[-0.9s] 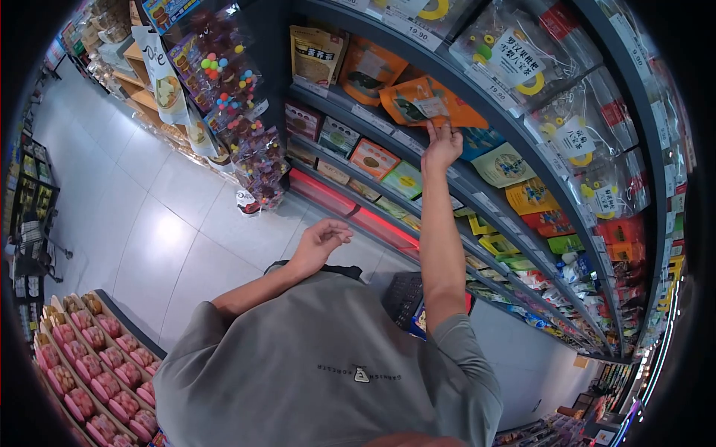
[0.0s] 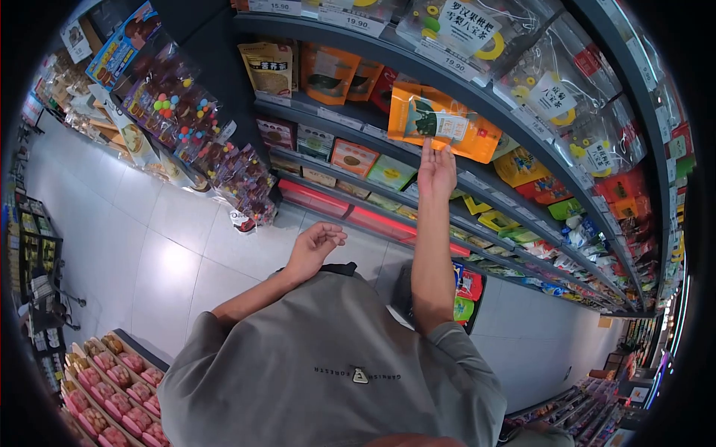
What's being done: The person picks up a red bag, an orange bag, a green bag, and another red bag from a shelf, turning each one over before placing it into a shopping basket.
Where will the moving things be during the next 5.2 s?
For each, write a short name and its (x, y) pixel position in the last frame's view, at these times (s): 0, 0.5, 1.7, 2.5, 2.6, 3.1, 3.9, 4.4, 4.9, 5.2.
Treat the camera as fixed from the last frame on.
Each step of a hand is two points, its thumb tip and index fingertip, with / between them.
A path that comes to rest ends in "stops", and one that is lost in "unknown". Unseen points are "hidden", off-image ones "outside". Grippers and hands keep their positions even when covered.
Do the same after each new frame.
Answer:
orange jasmine tea bag: (443, 122) (409, 206) (470, 247) (471, 249) (470, 250) (453, 262) (386, 317) (329, 343) (336, 349) (382, 344)
left hand: (336, 239)/(340, 232) (365, 240)/(363, 213) (439, 296)/(434, 267) (450, 297)/(443, 276) (447, 300)/(440, 279) (433, 308)/(421, 279) (376, 332)/(408, 316) (343, 359)/(367, 339) (334, 363)/(342, 333) (378, 359)/(376, 328)
right hand: (450, 149)/(447, 144) (433, 226)/(427, 222) (463, 290)/(471, 267) (468, 290)/(474, 265) (467, 290)/(473, 266) (457, 301)/(460, 283) (387, 391)/(394, 376) (345, 407)/(343, 399) (348, 403)/(372, 381) (389, 377)/(411, 349)

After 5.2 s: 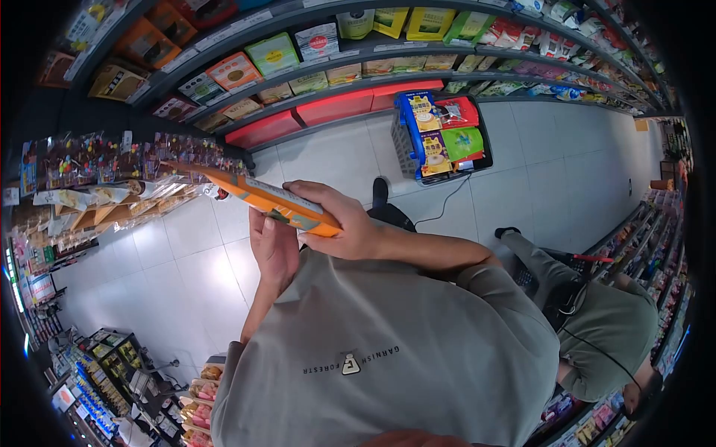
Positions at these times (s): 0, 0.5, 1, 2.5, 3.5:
orange jasmine tea bag: (263, 199) (337, 107) (455, 82) (461, 139) (457, 133)
left hand: (268, 219)/(267, 188) (348, 144)/(336, 126) (409, 114)/(396, 94) (405, 117)/(400, 106) (389, 119)/(385, 110)
right hand: (305, 237)/(297, 186) (390, 155)/(381, 130) (458, 121)/(458, 110) (443, 152)/(443, 153) (474, 116)/(474, 114)

